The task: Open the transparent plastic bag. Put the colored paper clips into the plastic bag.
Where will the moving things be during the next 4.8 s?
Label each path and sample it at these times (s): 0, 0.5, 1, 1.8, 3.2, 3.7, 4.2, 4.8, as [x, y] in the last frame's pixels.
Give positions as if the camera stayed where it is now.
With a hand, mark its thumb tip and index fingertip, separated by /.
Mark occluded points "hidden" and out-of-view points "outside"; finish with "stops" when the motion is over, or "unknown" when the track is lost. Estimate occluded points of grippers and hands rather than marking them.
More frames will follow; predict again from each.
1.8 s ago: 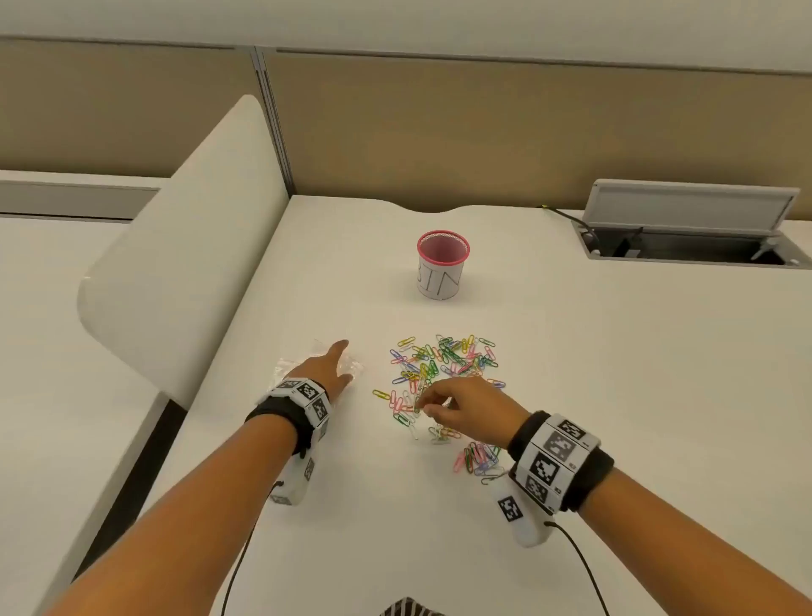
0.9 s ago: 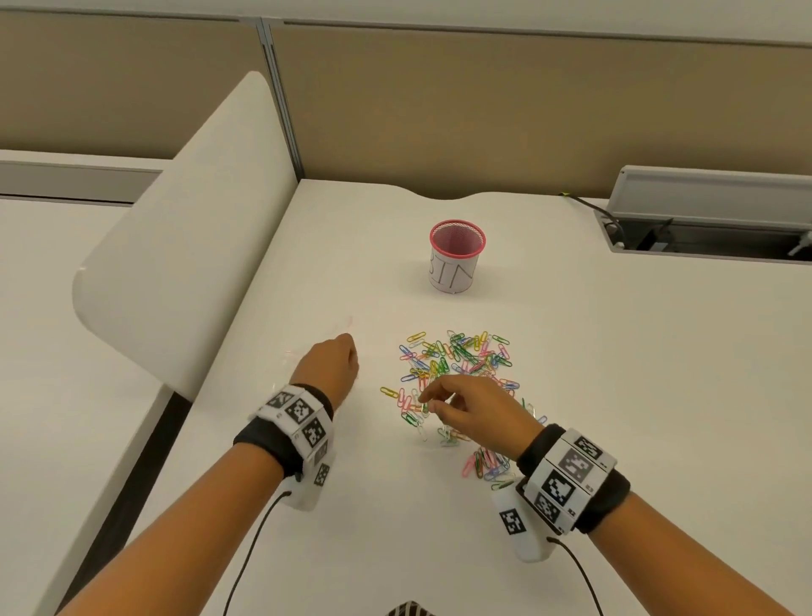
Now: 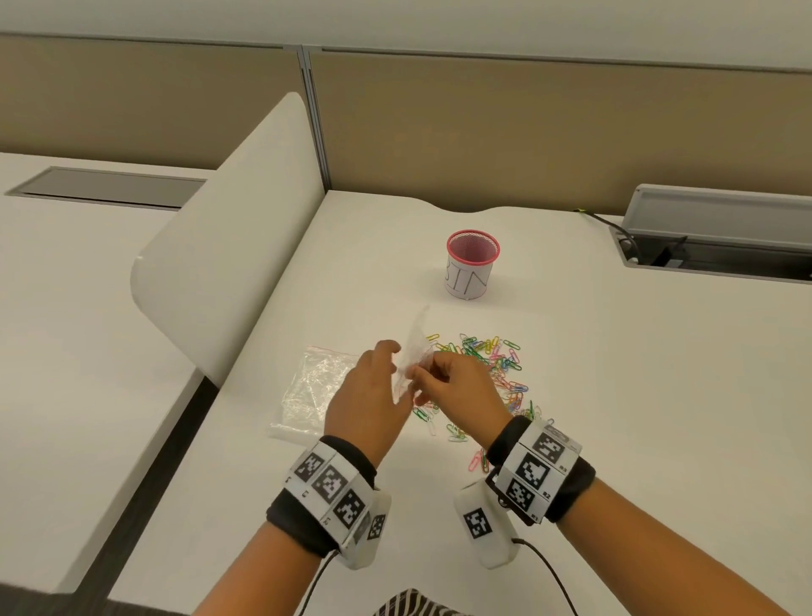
transparent plastic bag: [411, 352] [413, 341] [328, 323] [372, 374] [388, 362] [344, 349] [341, 361] [384, 364]
colored paper clips: [485, 366] [485, 366] [485, 366] [457, 390] [442, 407] [454, 392] [449, 410] [460, 408]
left hand: [411, 382]/[401, 348] [375, 351]/[378, 342] [304, 326]/[302, 331] [365, 381]/[367, 388] [372, 360]/[374, 369] [323, 343]/[325, 353] [320, 353]/[321, 363] [364, 359]/[365, 371]
right hand: [412, 368]/[411, 380] [423, 348]/[419, 363] [441, 337]/[450, 332] [480, 383]/[472, 379] [419, 316]/[408, 351] [439, 340]/[445, 336] [420, 406]/[412, 371] [452, 377]/[446, 374]

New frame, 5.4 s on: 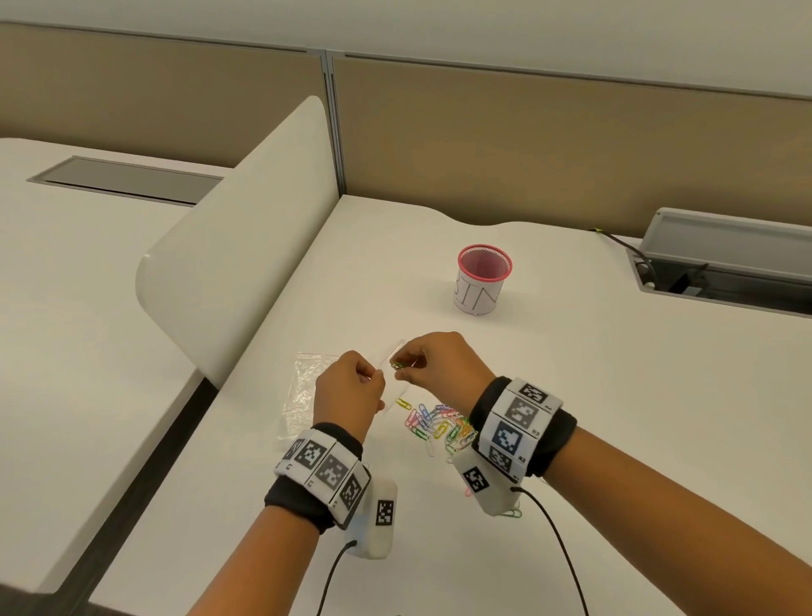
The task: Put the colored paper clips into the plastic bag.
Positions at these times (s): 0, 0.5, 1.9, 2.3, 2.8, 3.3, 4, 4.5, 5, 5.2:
transparent plastic bag: [387, 372] [377, 362] [400, 383] [398, 382] [363, 364] [380, 379] [394, 383] stops
colored paper clips: [440, 424] [464, 426] [430, 387] [447, 430] [475, 430] [476, 421] [468, 431] [475, 435] [469, 428] [469, 425]
left hand: [374, 366]/[374, 375] [358, 359]/[358, 368] [389, 377]/[388, 384] [384, 371]/[383, 379] [346, 357]/[343, 365] [360, 373]/[359, 380] [377, 383]/[376, 390] stops
right hand: [392, 372]/[391, 358] [461, 385]/[466, 362] [420, 370]/[416, 366] [407, 364]/[399, 361] [479, 502]/[468, 479] [412, 468]/[402, 456] [496, 452]/[495, 449] [503, 474]/[525, 420] [506, 420]/[502, 406] [504, 408]/[506, 387]

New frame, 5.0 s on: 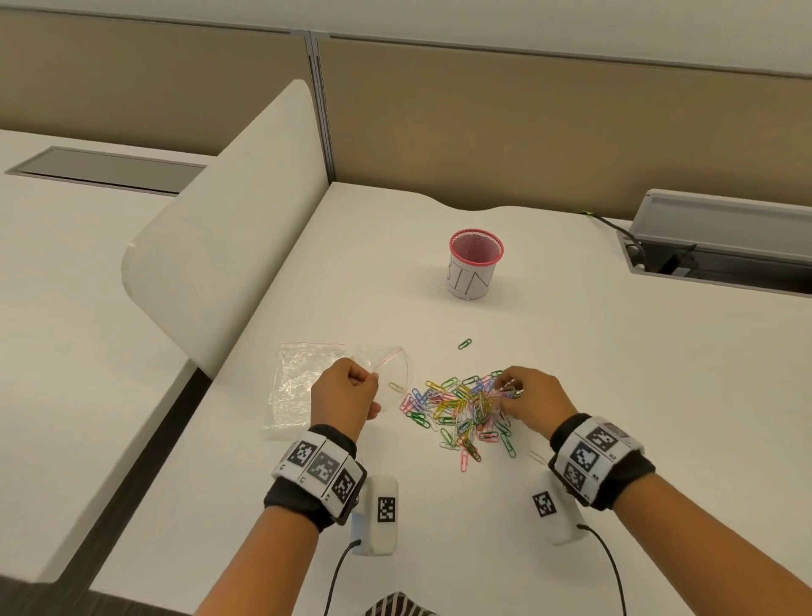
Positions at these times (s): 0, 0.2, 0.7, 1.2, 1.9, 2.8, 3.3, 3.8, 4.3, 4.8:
transparent plastic bag: [387, 372] [388, 371] [394, 370] [393, 368] [376, 365] [388, 372] [392, 371] [396, 372] [393, 373] [368, 364]
colored paper clips: [463, 410] [463, 408] [458, 404] [435, 414] [453, 410] [469, 420] [469, 413] [455, 388] [449, 424] [449, 424]
left hand: [368, 372]/[368, 380] [372, 372]/[372, 379] [380, 371]/[379, 379] [387, 366]/[382, 375] [354, 360]/[352, 368] [370, 366]/[369, 375] [376, 368]/[373, 377] [382, 369]/[380, 378] [379, 368]/[377, 377] [346, 355]/[342, 365]
right hand: [499, 401]/[495, 388] [498, 389]/[499, 369] [474, 372]/[461, 368] [400, 342]/[396, 357] [438, 376]/[447, 339] [462, 380]/[461, 376] [482, 384]/[474, 383] [458, 372]/[444, 366] [406, 359]/[400, 359] [392, 464]/[380, 470]

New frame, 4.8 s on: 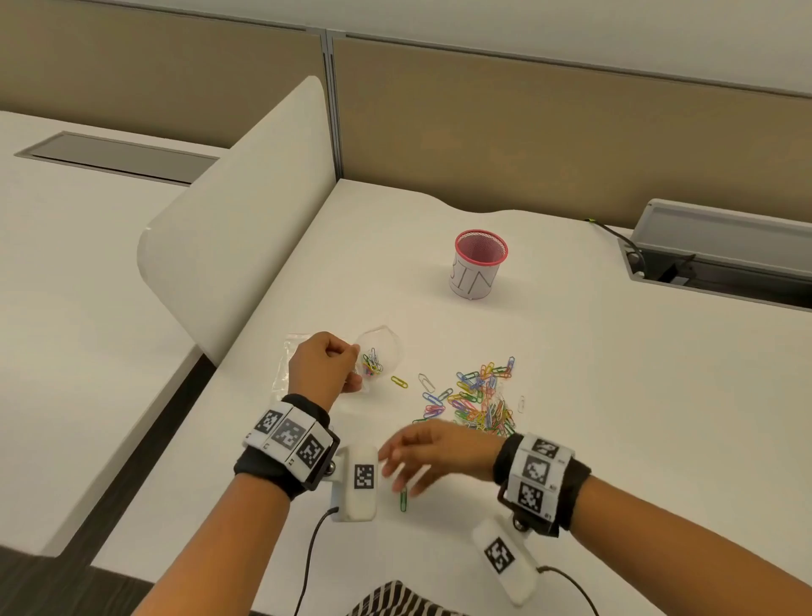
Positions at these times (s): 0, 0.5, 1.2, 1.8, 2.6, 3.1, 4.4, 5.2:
transparent plastic bag: [373, 356] [369, 373] [376, 376] [383, 370] [398, 370] [399, 372] stops
colored paper clips: [475, 398] [465, 389] [443, 401] [464, 393] [479, 398] [485, 400] [487, 407] [495, 405]
left hand: [351, 346]/[347, 355] [347, 364]/[343, 374] [363, 368]/[358, 378] [371, 363]/[368, 374] [386, 365]/[383, 375] stops
right hand: [393, 453]/[381, 458] [415, 404]/[407, 404] [463, 418]/[470, 377] [473, 413]/[467, 399] [513, 371]/[511, 361] [529, 361]/[529, 351] [504, 417]/[504, 385] [521, 376]/[523, 365]

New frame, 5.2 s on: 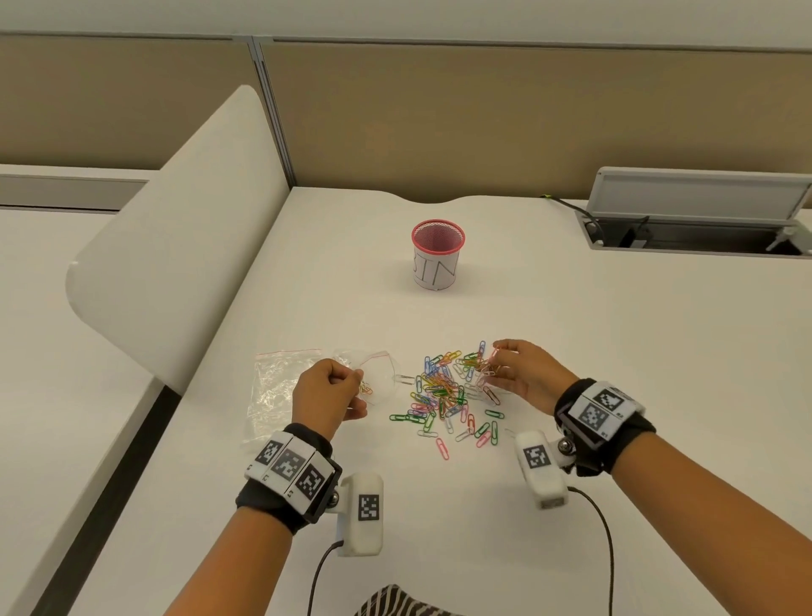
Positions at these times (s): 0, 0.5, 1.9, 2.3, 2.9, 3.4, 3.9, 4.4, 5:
transparent plastic bag: [370, 377] [371, 377] [369, 378] [342, 361] [349, 370] [378, 379] [375, 375] [370, 370] [369, 368]
colored paper clips: [452, 392] [456, 385] [422, 413] [422, 413] [439, 397] [448, 407] [459, 404] [437, 415] [437, 415]
left hand: [357, 370]/[354, 380] [356, 370]/[353, 381] [360, 371]/[355, 380] [323, 349]/[322, 359] [325, 349]/[325, 357] [370, 369]/[367, 378] [364, 362]/[362, 370] [360, 355]/[358, 361] [345, 356]/[345, 364]
right hand: [491, 359]/[491, 348] [482, 354]/[470, 352] [412, 311]/[383, 372] [435, 313]/[413, 331] [435, 377]/[454, 345] [443, 389]/[436, 380] [455, 364]/[454, 359] [370, 359]/[375, 347] [398, 333]/[411, 356]

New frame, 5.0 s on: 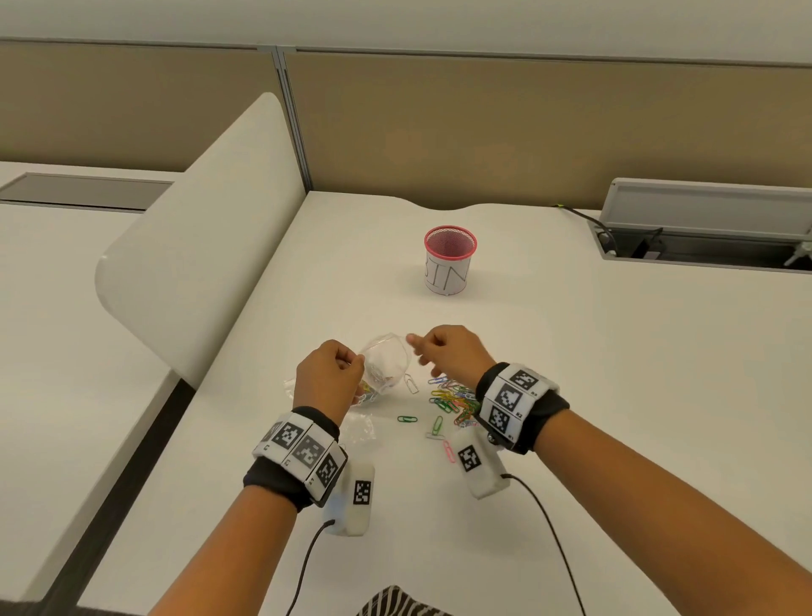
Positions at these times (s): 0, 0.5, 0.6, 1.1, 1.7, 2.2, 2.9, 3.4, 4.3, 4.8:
transparent plastic bag: [379, 368] [347, 363] [346, 361] [382, 367] [387, 368] [386, 368] [358, 364] [374, 370] [386, 371] [384, 369]
colored paper clips: [453, 400] [453, 399] [449, 399] [466, 402] [405, 352] [466, 410] [464, 405] [453, 400] [467, 382] [412, 365]
left hand: [356, 356]/[356, 363] [322, 332]/[321, 339] [322, 328]/[321, 337] [362, 347]/[361, 354] [378, 345]/[375, 354] [365, 348]/[363, 356] [332, 330]/[332, 338] [350, 348]/[350, 358] [364, 350]/[363, 360] [369, 347]/[368, 358]
right hand: [408, 335]/[421, 358] [445, 419]/[455, 372] [449, 415]/[445, 379] [465, 378]/[463, 371] [404, 357]/[399, 349] [437, 354]/[436, 343] [471, 424]/[483, 375] [462, 407]/[456, 383] [471, 363]/[464, 363] [426, 320]/[393, 354]

